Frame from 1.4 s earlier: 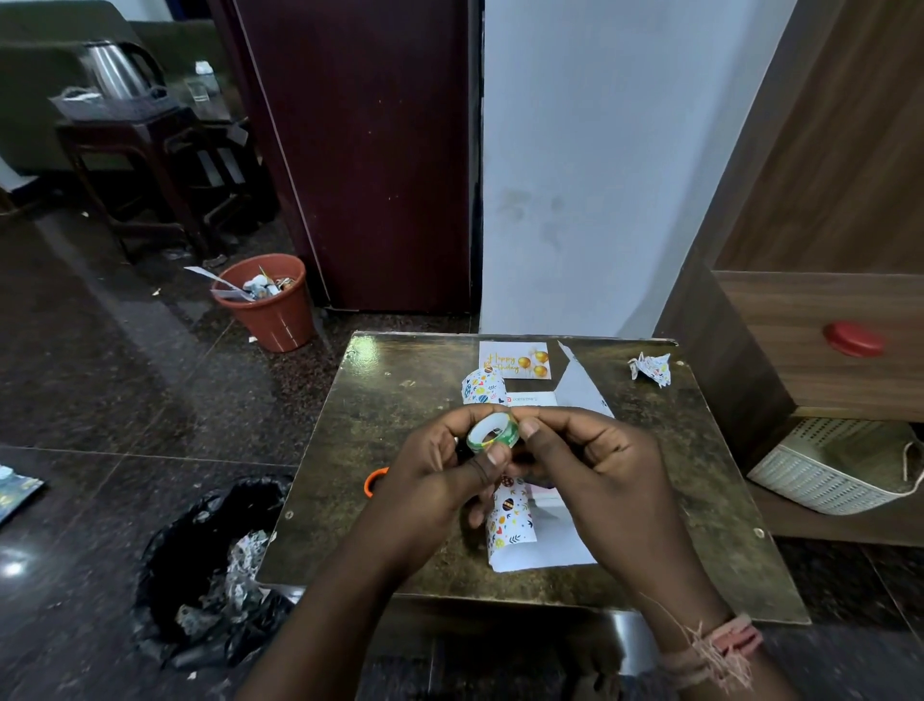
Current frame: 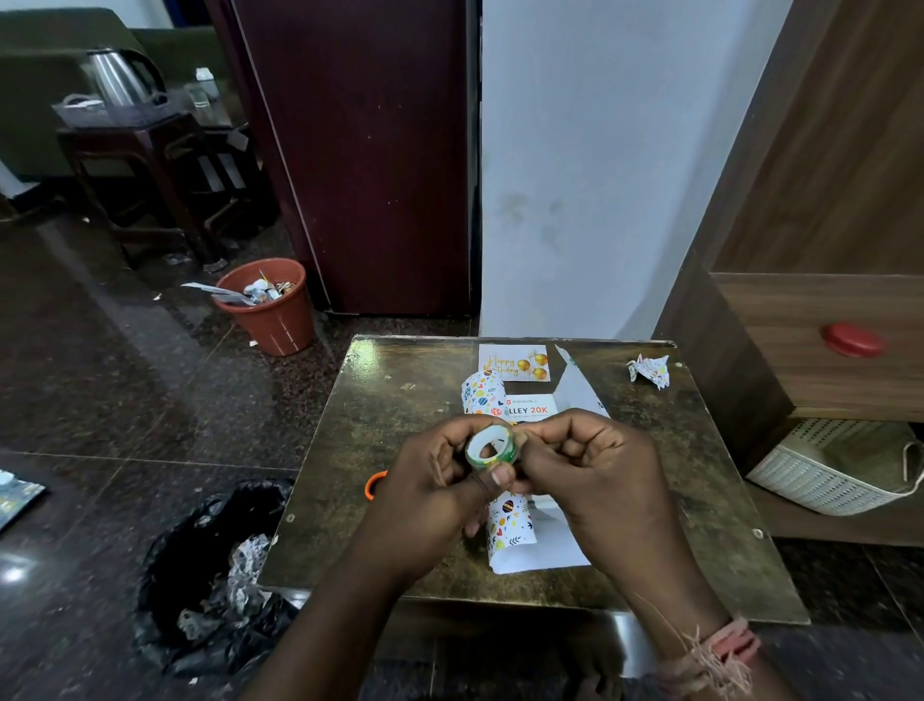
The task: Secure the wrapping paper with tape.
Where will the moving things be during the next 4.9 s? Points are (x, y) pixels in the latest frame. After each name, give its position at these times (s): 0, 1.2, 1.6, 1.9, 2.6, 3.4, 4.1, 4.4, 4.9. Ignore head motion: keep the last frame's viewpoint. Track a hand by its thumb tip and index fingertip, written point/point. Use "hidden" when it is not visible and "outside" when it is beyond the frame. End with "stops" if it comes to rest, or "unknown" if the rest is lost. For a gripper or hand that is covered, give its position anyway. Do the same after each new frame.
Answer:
small green tape roll: (492, 447) (495, 430) (485, 425) (483, 449) (472, 470) (462, 440) (487, 443) (481, 436) (460, 446)
left hand: (507, 471)/(512, 439) (525, 451)/(515, 417) (486, 432)/(517, 417) (474, 452)/(512, 429) (472, 473)/(509, 425) (467, 454)/(496, 397) (469, 471)/(508, 393) (481, 451)/(505, 387) (497, 436)/(509, 409)
right hand: (515, 443)/(515, 447) (526, 434)/(525, 441) (537, 426)/(535, 442) (531, 428)/(533, 439) (532, 443)/(517, 442) (490, 443)/(521, 444) (524, 429)/(541, 418) (526, 423)/(542, 408) (511, 428)/(525, 413)

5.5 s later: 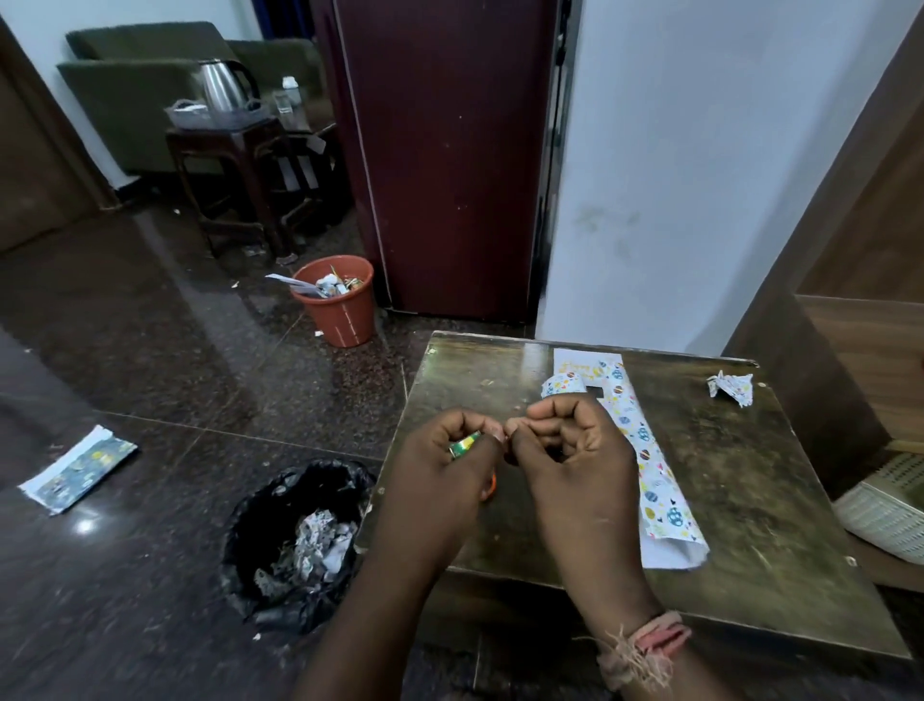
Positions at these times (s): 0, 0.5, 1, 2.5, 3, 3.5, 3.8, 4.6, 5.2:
small green tape roll: (465, 445) hidden hidden hidden hidden (432, 434) (431, 436) (447, 434) (443, 427)
orange-handled scissors: (489, 484) (475, 457) (480, 467) (482, 454) (471, 474) (479, 473) (481, 476) (499, 459) (532, 478)
left hand: (492, 432)/(497, 441) (428, 468)/(433, 480) (431, 436)/(432, 449) (448, 421)/(447, 434) (458, 427)/(460, 437) (462, 436)/(466, 444) (463, 436)/(464, 445) (500, 450)/(478, 428) (492, 439)/(474, 421)
right hand: (515, 426)/(530, 419) (461, 468)/(464, 474) (474, 482)/(499, 480) (472, 485)/(469, 496) (444, 504)/(459, 532) (455, 499)/(470, 520) (460, 505)/(478, 525) (490, 477)/(488, 509) (510, 445)/(523, 440)

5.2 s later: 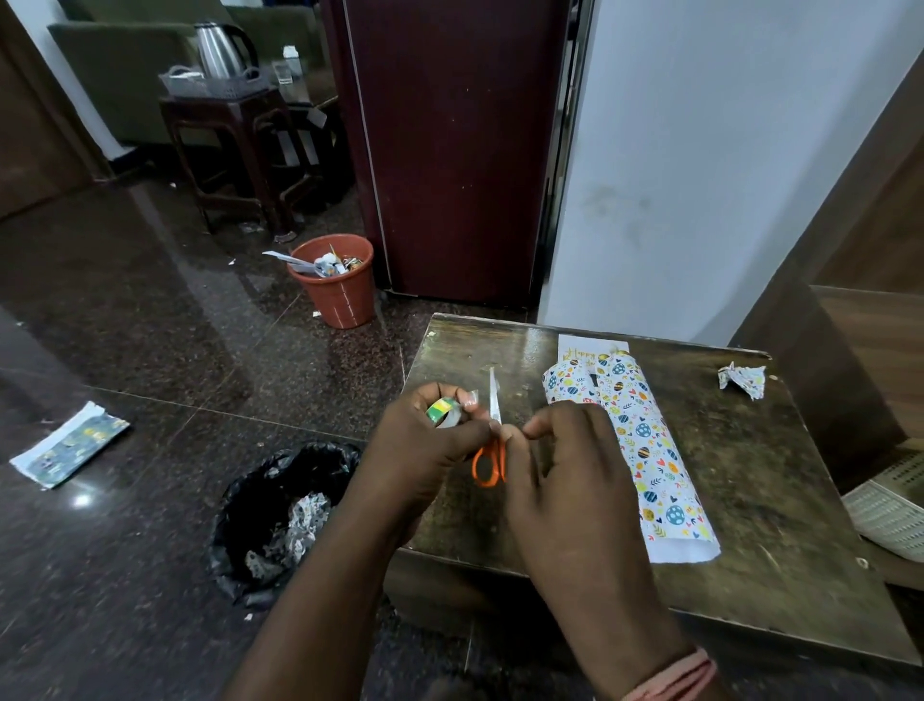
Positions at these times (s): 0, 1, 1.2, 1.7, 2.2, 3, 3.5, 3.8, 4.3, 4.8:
small green tape roll: (443, 413) (486, 430) (487, 429) (492, 432) (493, 432) (495, 435) (493, 434) (493, 434) (500, 429) (505, 435)
left hand: (495, 428)/(475, 408) (533, 459)/(516, 435) (536, 457)/(520, 435) (544, 457)/(526, 436) (544, 458)/(526, 437) (544, 460)/(527, 441) (543, 460)/(525, 439) (543, 459)/(524, 439) (549, 453)/(533, 430) (544, 454)/(537, 431)
right hand: (513, 435)/(528, 430) (605, 393)/(596, 404) (590, 406)/(583, 417) (751, 474)/(744, 488) (753, 448)/(778, 501) (773, 481)/(755, 474) (761, 447)/(771, 461) (756, 445)/(757, 439) (584, 418)/(587, 427) (543, 421)/(550, 431)

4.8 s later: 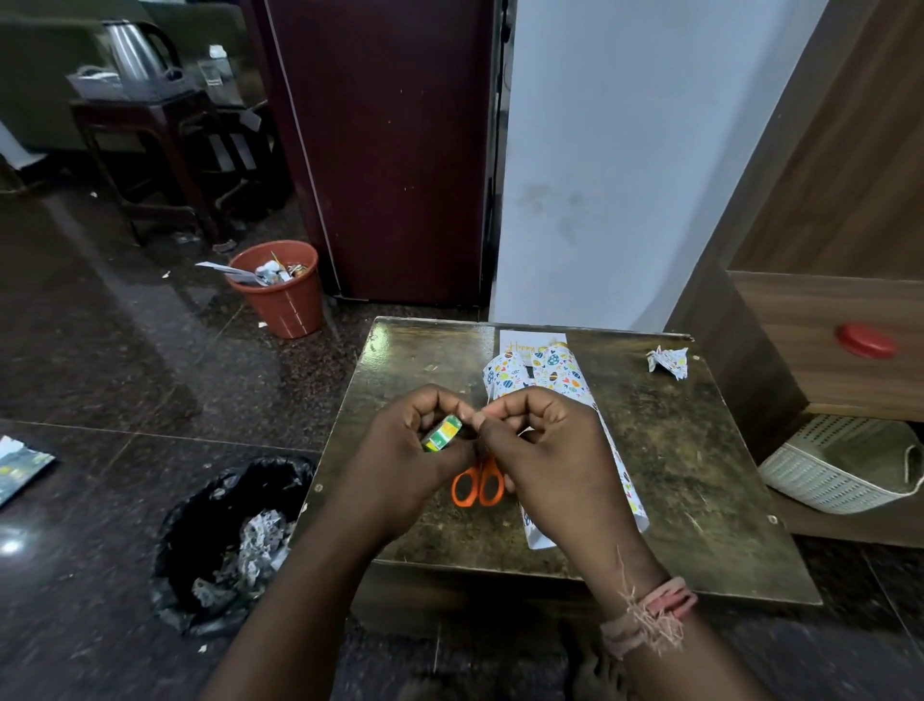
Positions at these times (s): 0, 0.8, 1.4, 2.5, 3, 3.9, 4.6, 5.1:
small green tape roll: (442, 432) (462, 413) (423, 383) (466, 424) (470, 413) hidden hidden (425, 472)
orange-handled scissors: (478, 477) (478, 477) (474, 414) (541, 391) (537, 391) (520, 398) (533, 394) (536, 392)
left hand: (480, 448)/(472, 426) (476, 445)/(474, 397) (451, 407)/(446, 369) (490, 439)/(501, 408) (481, 428)/(478, 414) (486, 425)/(442, 457) (496, 448)/(502, 447) (474, 451)/(501, 400)
right hand: (476, 416)/(483, 424) (475, 419)/(486, 402) (466, 432)/(473, 426) (501, 401)/(509, 402) (502, 396)/(515, 424) (492, 414)/(496, 428) (506, 405)/(510, 426) (508, 403)/(513, 426)

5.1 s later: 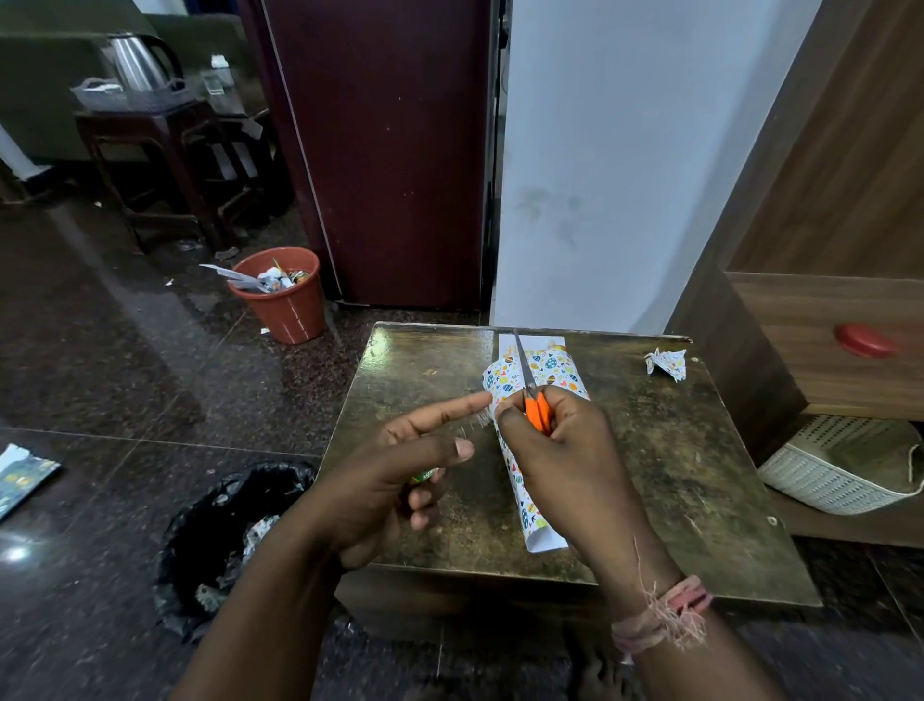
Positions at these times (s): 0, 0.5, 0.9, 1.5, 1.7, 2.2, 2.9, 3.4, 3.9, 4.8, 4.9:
small green tape roll: (423, 476) (411, 453) (400, 435) (411, 438) (411, 439) (405, 429) (402, 425) (409, 430) (383, 425) (388, 422) (392, 423)
orange-handled scissors: (533, 396) (527, 397) (592, 361) (569, 419) (569, 413) (488, 415) (466, 453) (466, 439) (461, 442) stops
left hand: (471, 455)/(497, 404) (454, 440)/(496, 408) (429, 416)/(472, 389) (444, 423)/(484, 397) (445, 422)/(484, 395) (436, 401)/(479, 391) (431, 387)/(484, 397) (442, 394)/(494, 409) (413, 388)/(466, 395) (403, 383)/(459, 372) (411, 393)/(460, 368)
right hand: (505, 407)/(510, 429) (482, 404)/(519, 398) (582, 392)/(581, 379) (581, 432)/(597, 429) (583, 429)/(611, 459) (493, 448)/(484, 466) (456, 480)/(449, 518) (460, 471)/(452, 506) (457, 489)/(449, 513) (451, 479)/(451, 482) (454, 480)/(454, 482)

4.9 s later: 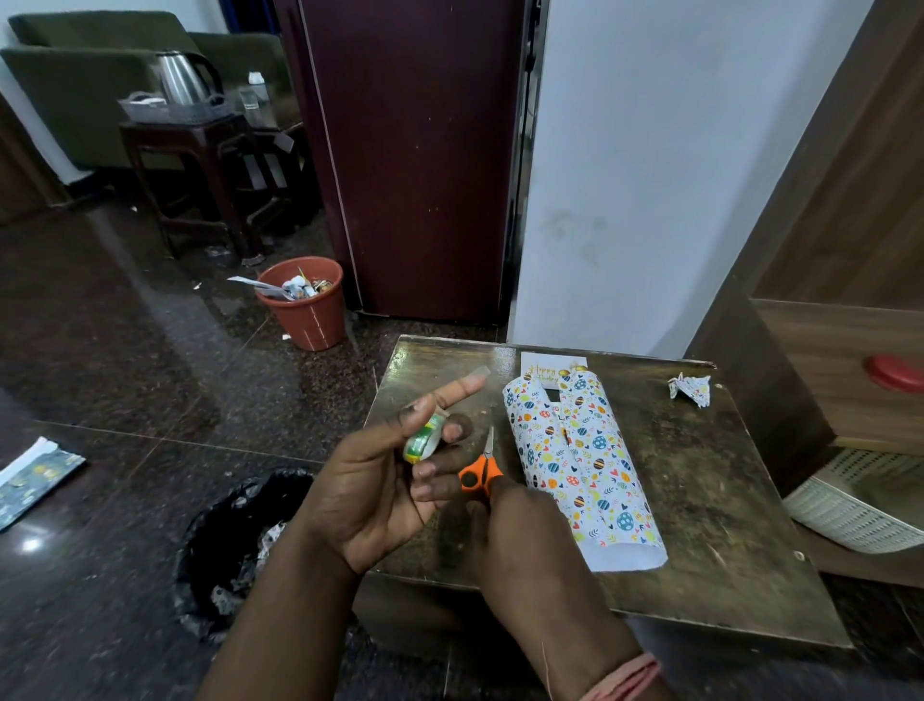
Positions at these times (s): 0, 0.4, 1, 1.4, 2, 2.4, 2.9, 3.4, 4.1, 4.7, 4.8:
small green tape roll: (423, 438) (441, 449) (461, 452) (465, 440) (470, 426) (461, 427) (415, 444) (425, 462) stops
orange-handled scissors: (484, 464) (474, 489) stops
box in patterned wrapping paper: (580, 463) (580, 463) (580, 463) (580, 463) (580, 463) (580, 463) (580, 463) (580, 463) (580, 463) (607, 464) (610, 460)
left hand: (445, 410)/(489, 387) (467, 443)/(491, 383) (474, 475)/(500, 388) (478, 455)/(511, 411) (473, 434)/(487, 381) (475, 431)/(472, 388) (441, 444)/(423, 405) (456, 470)/(427, 405) (488, 462)/(511, 440) (555, 455)/(539, 419) (566, 462)/(548, 416)
right hand: (477, 497)/(477, 498) (479, 498)/(483, 495) (476, 439)/(464, 432) (488, 430)/(487, 441) (495, 429)/(488, 454) (496, 425)/(498, 415) (500, 431)/(492, 435) (501, 432)/(493, 437) (524, 428)/(519, 426) (580, 455)/(627, 409) (583, 460)/(627, 414)

